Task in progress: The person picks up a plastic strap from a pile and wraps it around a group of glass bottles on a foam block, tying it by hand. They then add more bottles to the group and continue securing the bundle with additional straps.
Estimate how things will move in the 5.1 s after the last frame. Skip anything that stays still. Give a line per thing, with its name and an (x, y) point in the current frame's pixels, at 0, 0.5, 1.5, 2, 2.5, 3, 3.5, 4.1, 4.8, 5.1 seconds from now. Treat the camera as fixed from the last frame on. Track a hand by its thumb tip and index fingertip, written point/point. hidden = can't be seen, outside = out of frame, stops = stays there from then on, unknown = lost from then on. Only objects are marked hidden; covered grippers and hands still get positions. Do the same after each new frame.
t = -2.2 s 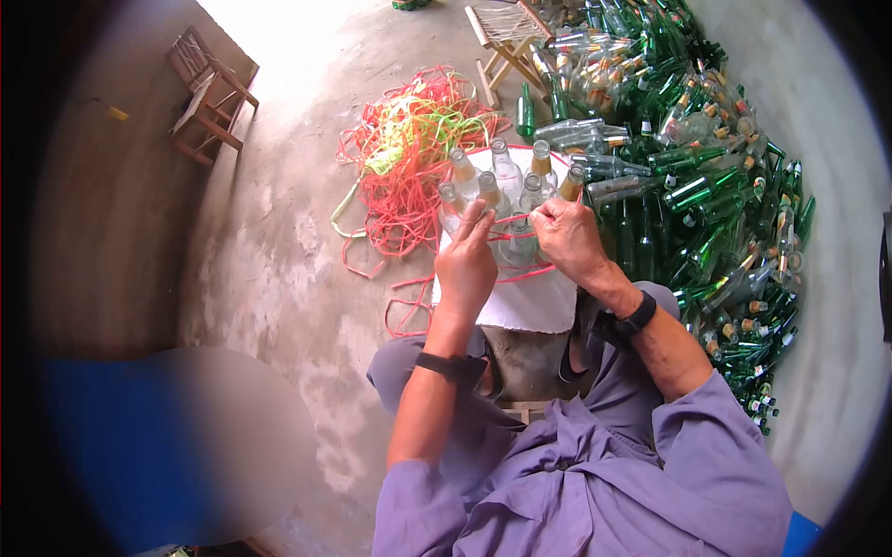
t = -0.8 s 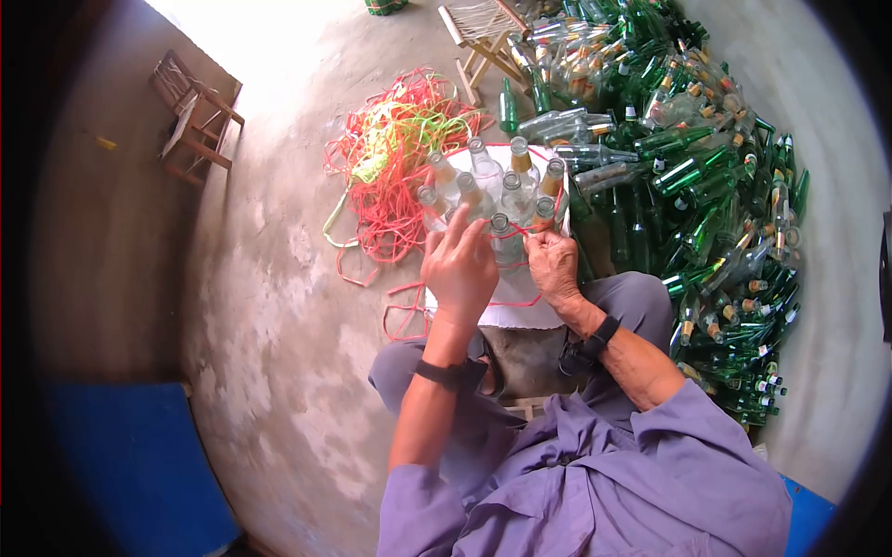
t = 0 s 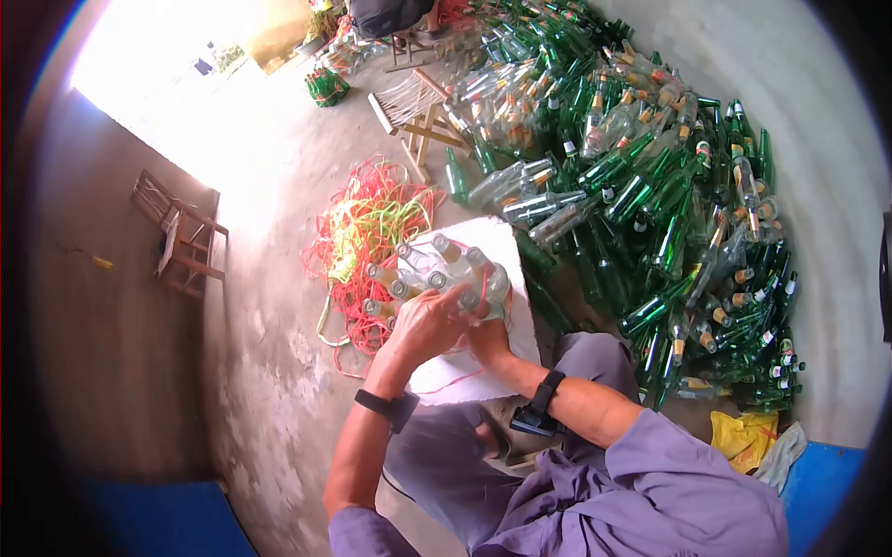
red plastic strap: (475, 312) (471, 318) (434, 316) (436, 310) (447, 318) (458, 329) (468, 332) (462, 336) (440, 328) (443, 318)
left hand: (468, 318)/(467, 286) (468, 320)/(464, 284) (380, 300)/(387, 289) (391, 274)/(396, 271) (390, 275)/(393, 266) (441, 325)/(420, 282) (436, 327)/(422, 299) (486, 358)/(488, 349) (446, 361)/(446, 351) (423, 321)/(425, 307)
right hand: (462, 319)/(458, 340) (458, 326)/(459, 338) (455, 329)/(463, 350) (460, 326)/(458, 347) (484, 335)/(484, 348) (484, 338)/(489, 355) (499, 344)/(507, 363) (503, 342)/(512, 360) (461, 328)/(462, 341) (461, 313)/(471, 321)

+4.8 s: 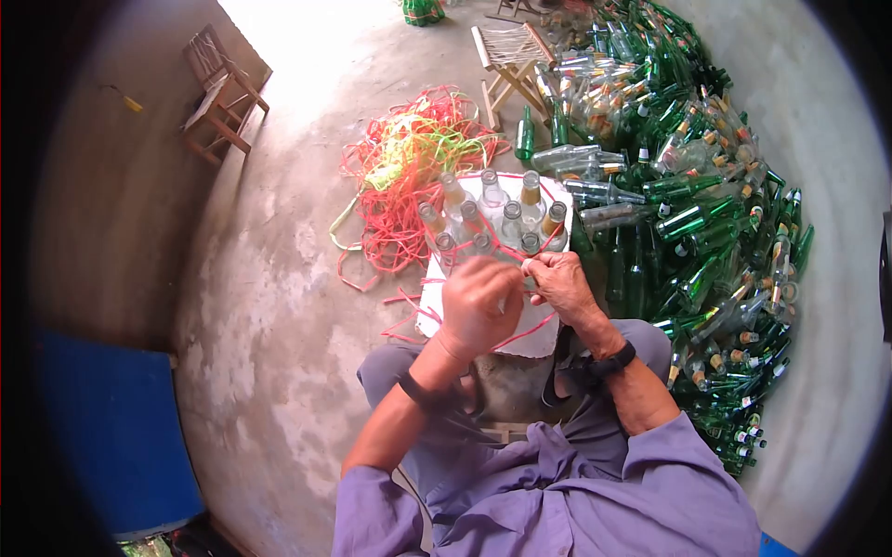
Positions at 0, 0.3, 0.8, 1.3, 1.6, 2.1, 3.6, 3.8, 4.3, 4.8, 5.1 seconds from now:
red plastic strap: (513, 255) (517, 247) (526, 249) (544, 239) (545, 238) (541, 231) (530, 226) (528, 230) (541, 239) (546, 248) (546, 256)
left hand: (514, 288)/(521, 277) (496, 242)/(504, 229) (499, 246)/(511, 238) (521, 242)/(533, 227) (517, 238)/(551, 201) (521, 242)/(559, 200) (504, 191)/(510, 191) (501, 192)/(508, 190) (547, 249)/(536, 203) (542, 247)/(535, 215) (551, 266)/(556, 238)
right hand: (527, 264)/(521, 278) (537, 249)/(542, 261) (550, 233)/(557, 243) (549, 243)/(551, 246) (543, 237)/(542, 225) (542, 234)/(555, 240) (546, 237)/(545, 249) (546, 241)/(546, 252) (558, 254)/(562, 269) (565, 260)/(572, 275) (560, 269)/(562, 286)

